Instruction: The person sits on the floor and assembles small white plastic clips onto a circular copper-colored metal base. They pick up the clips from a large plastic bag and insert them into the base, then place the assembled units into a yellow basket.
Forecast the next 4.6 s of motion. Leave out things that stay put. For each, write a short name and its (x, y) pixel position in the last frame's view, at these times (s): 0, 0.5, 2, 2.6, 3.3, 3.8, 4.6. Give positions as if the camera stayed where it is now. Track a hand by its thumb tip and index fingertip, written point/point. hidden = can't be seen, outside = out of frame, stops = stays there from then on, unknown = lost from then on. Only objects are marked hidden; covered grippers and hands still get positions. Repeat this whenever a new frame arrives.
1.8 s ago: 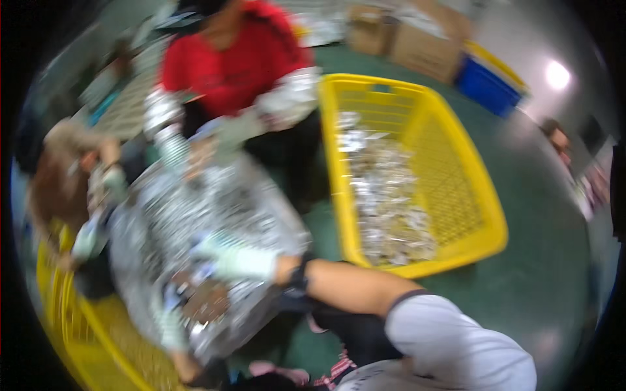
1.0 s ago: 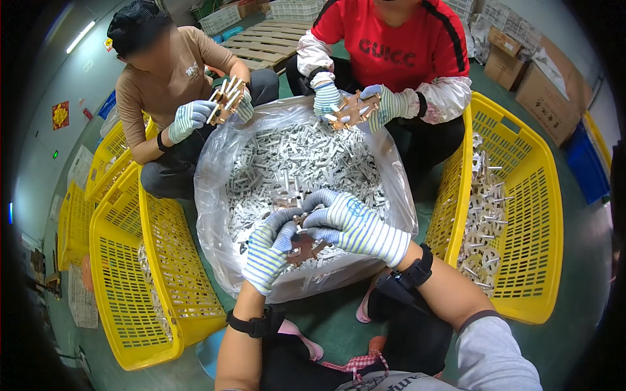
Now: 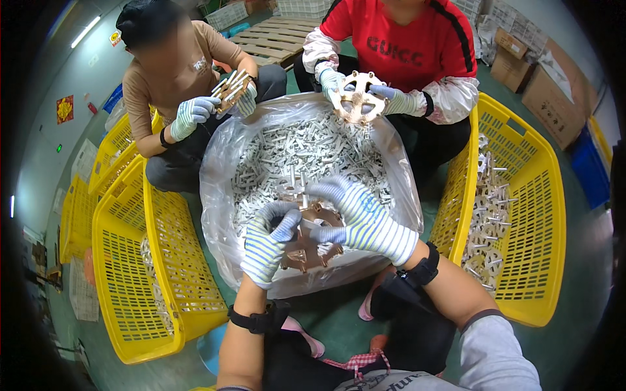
round copper-colored metal base: (310, 239) (305, 230) (308, 242) (311, 238) (304, 235) (292, 223) (283, 231)
white plastic clip: (309, 224) (305, 193) hidden hidden hidden (299, 193) (288, 199)
white plastic clip: hidden hidden (305, 218) (305, 219) (291, 214) (282, 211) (273, 213)
left hand: (297, 214)/(294, 211) (283, 215)/(281, 195) (305, 225)/(303, 220) (303, 226)/(304, 207) (307, 225)/(302, 215) (277, 215)/(273, 197) (268, 217)/(267, 206)
right hand: (315, 227)/(312, 196) (328, 192)/(326, 167) (314, 228)/(312, 223) (315, 231)/(314, 218) (310, 239)/(309, 222) (356, 239)/(354, 233) (340, 240)/(334, 238)

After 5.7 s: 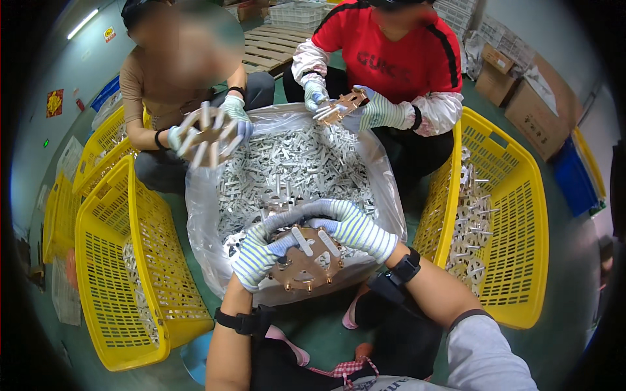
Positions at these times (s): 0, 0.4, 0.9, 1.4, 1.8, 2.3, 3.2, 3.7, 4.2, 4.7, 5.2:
round copper-colored metal base: (305, 258) (306, 258) (308, 261) (306, 253) (291, 239) (293, 237) (291, 235) (300, 229) (285, 231) (281, 235) (299, 262)
white plastic clip: (329, 243) (326, 245) (326, 244) (328, 226) hidden hidden hidden hidden hidden hidden hidden
white plastic clip: (302, 241) (298, 243) (297, 242) (298, 228) hidden hidden hidden hidden hidden hidden hidden
left hand: (299, 238)/(299, 215) (294, 239)/(296, 223) (292, 238)/(296, 225) (286, 231)/(289, 218) (287, 226)/(284, 212) (302, 243)/(302, 213) (298, 237)/(295, 220) (305, 239)/(299, 218) (265, 209)/(267, 206) (268, 225)/(265, 209) (285, 219)/(297, 233)
right hand: (313, 226)/(301, 212) (319, 215)/(308, 197) (311, 243)/(297, 226) (320, 202)/(318, 202) (300, 240)/(300, 228) (303, 241)/(300, 228) (304, 246)/(299, 230) (312, 247)/(305, 231) (331, 219)/(329, 210) (338, 231)/(335, 228) (314, 223)/(303, 209)

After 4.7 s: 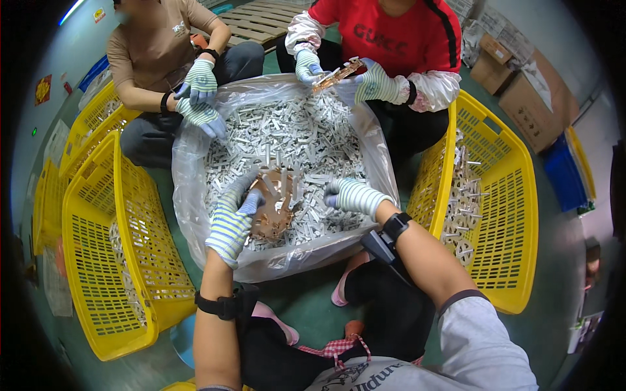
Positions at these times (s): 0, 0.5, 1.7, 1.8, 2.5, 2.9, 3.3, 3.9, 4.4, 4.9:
round copper-colored metal base: (271, 204) (290, 233) (292, 235) (291, 235) (292, 241) (296, 240) (296, 218) (294, 196) (291, 197) (287, 212)
white plastic clip: hidden (294, 182) (301, 171) (301, 171) (302, 174) (299, 179) (295, 185) (290, 195) (282, 200) (275, 205)
left hand: (259, 193)/(255, 177) (276, 186)/(288, 202) (282, 194)/(283, 200) (282, 194)/(283, 202) (280, 191)/(282, 212) (286, 191)/(287, 212) (290, 196)/(295, 193) (284, 196)/(288, 177) (296, 203)/(291, 178) (266, 184)/(271, 181)
right hand: (330, 202)/(327, 199) (307, 190)/(296, 175) (312, 173)/(300, 172) (316, 170)/(303, 169) (318, 171)/(312, 166) (315, 185)/(308, 182) (315, 183)/(316, 172) (298, 204)/(288, 196) (300, 207)/(288, 201) (318, 167)/(314, 163)

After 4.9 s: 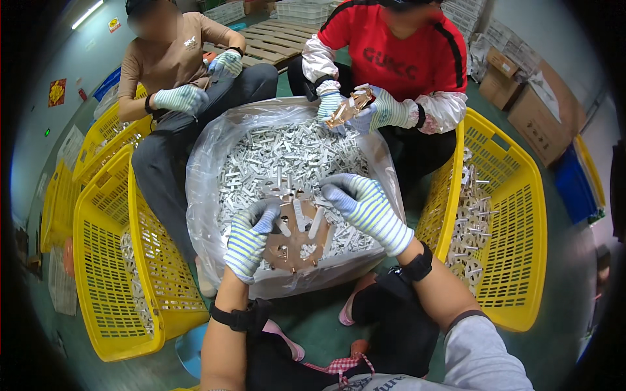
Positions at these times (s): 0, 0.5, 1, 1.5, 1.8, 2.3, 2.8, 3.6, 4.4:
round copper-colored metal base: (295, 235) (305, 251) (302, 221) (295, 230) (305, 240) (305, 238) (304, 202) (302, 220) (291, 219)
white plastic clip: (284, 228) (294, 211) (304, 193) (297, 204) hidden hidden hidden hidden hidden
white plastic clip: hidden hidden hidden hidden hidden hidden hidden (292, 213) (313, 231)
left hand: (276, 208)/(280, 205) (299, 226)/(297, 216) (273, 212)/(277, 200) (277, 224)/(282, 202) (297, 216)/(297, 213) (279, 210)/(283, 198) (278, 213)/(278, 197) (293, 221)/(295, 199) (265, 202)/(264, 194)
right hand: (324, 193)/(321, 189) (311, 227)/(310, 228) (326, 204)/(321, 206) (339, 186)/(329, 174) (312, 221)/(303, 205) (318, 210)/(314, 211) (336, 181)/(329, 180) (303, 226)/(301, 213) (329, 229)/(331, 222)

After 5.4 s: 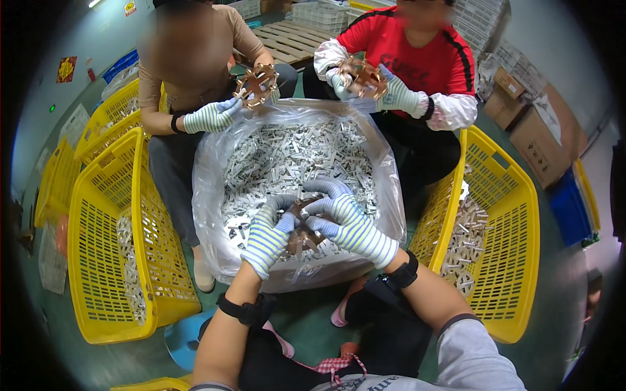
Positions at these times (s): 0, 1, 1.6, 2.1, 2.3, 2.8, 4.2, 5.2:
round copper-colored metal base: (304, 225) (307, 223) (296, 224) (288, 216) (288, 219) (300, 226) (303, 224) (300, 233)
white plastic clip: hidden hidden hidden (301, 232) (302, 239) (324, 236) hidden hidden
white plastic clip: (304, 214) hidden hidden (310, 217) (311, 223) (325, 216) hidden hidden
left hand: (293, 213)/(293, 202) (314, 222)/(309, 205) (280, 198)/(279, 193) (268, 192)/(267, 190) (264, 195)/(263, 194) (277, 207)/(279, 194) (294, 204)/(294, 198) (283, 213)/(286, 204)
right hand: (313, 225)/(308, 213) (315, 231)/(306, 218) (320, 209)/(318, 194) (329, 253)/(323, 243) (325, 251)/(322, 245) (336, 203)/(334, 192) (310, 224)/(307, 207) (330, 204)/(334, 197)

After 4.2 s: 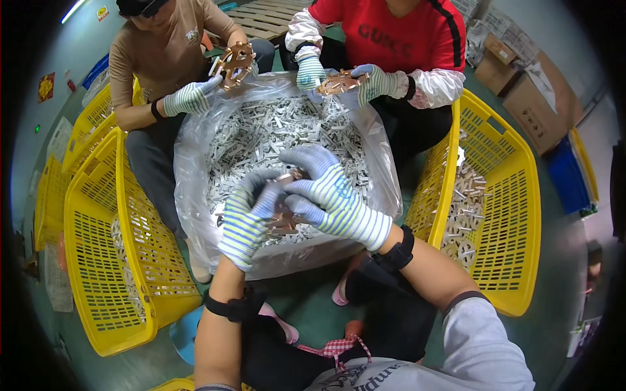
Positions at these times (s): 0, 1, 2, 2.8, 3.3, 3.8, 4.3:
round copper-colored metal base: (285, 205) (284, 215) (290, 216) (285, 212) (292, 228) (296, 213) (294, 212)
white plastic clip: hidden hidden (287, 204) (279, 195) (284, 191) (290, 173) (290, 171)
left hand: (273, 184)/(273, 177) (263, 195)/(266, 185) (280, 199)/(288, 188) (288, 202)/(282, 185) (275, 192)/(275, 187) (269, 195)/(268, 184) (268, 193)/(265, 184)
right hand: (292, 206)/(286, 186) (316, 180)/(320, 171) (299, 211)/(294, 199) (295, 211)/(290, 199) (294, 205)/(287, 183) (311, 172)/(299, 162) (308, 185)/(296, 162)

